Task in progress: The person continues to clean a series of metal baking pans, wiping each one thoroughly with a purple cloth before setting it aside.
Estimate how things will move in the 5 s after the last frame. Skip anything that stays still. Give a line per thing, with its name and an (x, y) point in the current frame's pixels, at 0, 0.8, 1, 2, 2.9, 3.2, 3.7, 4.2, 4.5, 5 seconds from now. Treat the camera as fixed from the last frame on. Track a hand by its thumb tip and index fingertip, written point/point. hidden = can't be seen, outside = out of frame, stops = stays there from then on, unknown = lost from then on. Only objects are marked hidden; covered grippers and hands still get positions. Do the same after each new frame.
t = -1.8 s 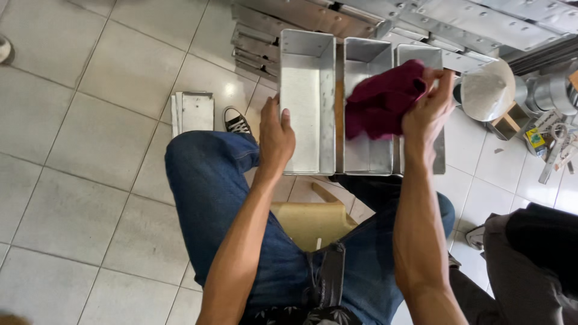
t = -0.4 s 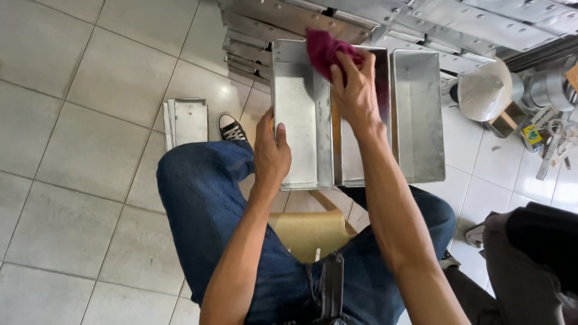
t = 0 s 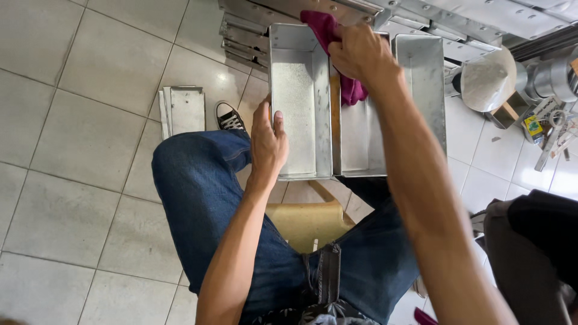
three-compartment metal baking pan: (358, 104) (359, 114) (362, 109) (366, 109) (367, 100) (364, 99) (353, 98) (348, 94) (358, 101) (350, 105)
purple cloth: (332, 50) (352, 70) (365, 53) (338, 106) (417, 140) (539, 134) (405, 140) (396, 131) (416, 116) (531, 152)
left hand: (279, 117)/(268, 104) (282, 114)/(274, 100) (282, 117)/(282, 98) (282, 114)/(279, 97) (284, 107)/(280, 90) (281, 100)/(278, 87) (278, 103)/(275, 92) (301, 115)/(296, 92) (337, 141)/(308, 125) (322, 138)/(307, 141)
right hand: (343, 51)/(340, 56) (358, 76)/(362, 83) (393, 38)/(385, 37) (341, 114)/(352, 117) (448, 124)/(453, 131) outside (375, 133)/(404, 112) (379, 108)/(390, 121) (446, 96)/(432, 113) outside

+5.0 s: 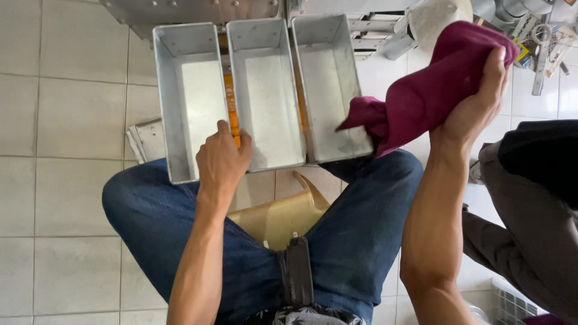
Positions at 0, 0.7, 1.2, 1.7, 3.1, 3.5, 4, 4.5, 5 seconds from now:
three-compartment metal baking pan: (262, 96) (248, 100) stops
purple cloth: (433, 88) (307, 54) (304, 60) (305, 44) (308, 54) (358, 3) (343, 57) (380, 156) (320, 75)
left hand: (243, 136)/(232, 143) (230, 140)/(218, 144) (228, 139)/(221, 140) (234, 138)/(224, 145) (236, 140)/(227, 150) (234, 138)/(224, 148) (235, 140)/(224, 143) stops
right hand: (502, 60)/(486, 47) (321, 41)/(315, 13) (298, 72)/(296, 63) (313, 58)/outside (302, 30)/(305, 13) outside (360, 63)/(353, 68) (401, 134)/(404, 123) (323, 104)/(328, 80)

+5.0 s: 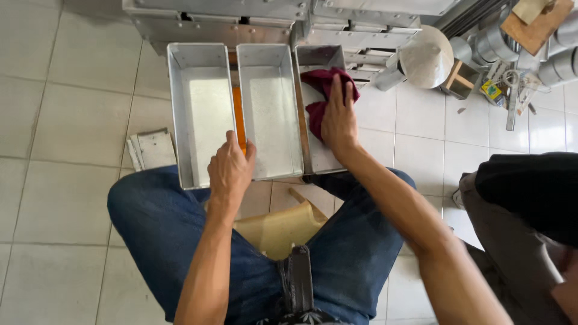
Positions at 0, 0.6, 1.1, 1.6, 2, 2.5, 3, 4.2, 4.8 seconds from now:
purple cloth: (325, 97) (323, 92) (324, 147) (320, 72) (315, 99) (317, 104) (316, 109) (322, 109) (325, 111)
right hand: (327, 124)/(332, 102) (309, 105)/(319, 71) (325, 164)/(325, 150) (303, 89)/(312, 70) (306, 97)/(298, 86) (309, 103)/(300, 86) (309, 102)/(299, 92) (324, 106)/(311, 95) (320, 103)/(303, 85)

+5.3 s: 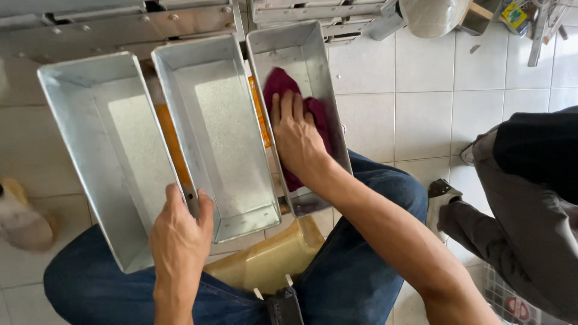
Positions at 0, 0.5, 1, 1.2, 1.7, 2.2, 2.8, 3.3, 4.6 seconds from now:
three-compartment metal baking pan: (208, 140) (202, 141) (204, 139) (208, 141) (206, 142) (199, 144) (202, 143) (193, 140) (189, 142)
purple cloth: (296, 125) (288, 123) (308, 174) (312, 174) (267, 92) (296, 148) (298, 130) (293, 121) (193, 61)
left hand: (204, 199)/(186, 206) (204, 199)/(186, 211) (197, 192)/(183, 199) (197, 191)/(184, 197) (199, 194)/(181, 204) (191, 197)/(178, 194) (197, 196)/(181, 193) (197, 193)/(184, 193) (127, 222)/(78, 182)
right hand: (293, 132)/(278, 99) (285, 115)/(256, 84) (295, 176)/(284, 153) (299, 185)/(287, 147) (300, 118)/(292, 121) (303, 200)/(302, 187) (310, 159)/(302, 143) (299, 148)/(299, 143) (209, 119)/(189, 99)

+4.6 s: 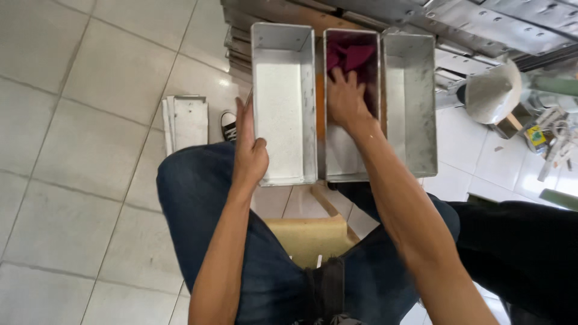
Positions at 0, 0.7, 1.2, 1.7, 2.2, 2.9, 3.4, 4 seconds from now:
three-compartment metal baking pan: (345, 105) (343, 105) (346, 105) (348, 105) (347, 103) (389, 128) (549, 68) (468, 125)
purple cloth: (348, 56) (341, 88) (353, 144) (301, 47) (278, 78) (344, 163) outside outside
left hand: (261, 147)/(255, 102) (259, 153)/(252, 106) (258, 148)/(252, 104) (265, 150)/(255, 107) (265, 151)/(254, 106) (234, 152)/(231, 131) (244, 161)/(246, 139) (324, 29)/outside
right hand: (334, 101)/(325, 82) (320, 104)/(313, 90) (349, 138)/(345, 129) (276, 64)/(284, 36) (270, 117)/(263, 104) (336, 206)/(348, 189) outside outside

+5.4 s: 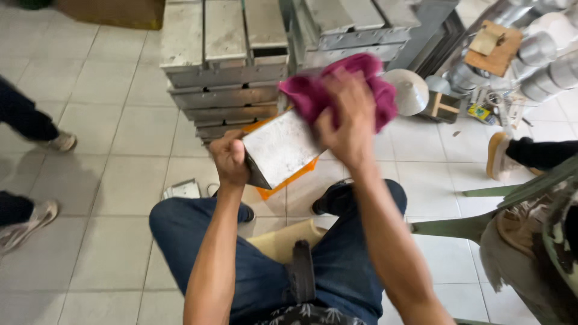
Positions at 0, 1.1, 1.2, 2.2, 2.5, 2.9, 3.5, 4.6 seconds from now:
three-compartment metal baking pan: (303, 140) (312, 126) (321, 112) (309, 136) (308, 136) (309, 132) (295, 133) (341, 87)
purple cloth: (339, 90) (349, 81) (305, 110) (360, 104) (320, 123) (329, 132) (374, 74) (334, 61)
orange plastic basket: (282, 172) (282, 172) (282, 172) (282, 172) (282, 172) (282, 172) (282, 172) (268, 139)
left hand: (243, 150)/(248, 158) (253, 140)/(258, 139) (261, 136)/(262, 135) (262, 157)/(252, 163) (248, 164)/(243, 169) (251, 164)/(247, 167) (193, 152)/(220, 138) (282, 164)/(280, 135)
right hand: (328, 116)/(324, 84) (312, 125)/(317, 115) (269, 170)/(270, 157) (332, 133)/(343, 119) (295, 156)/(299, 143) (290, 184)/(291, 170) (387, 74)/(379, 76) (323, 60)/(339, 67)

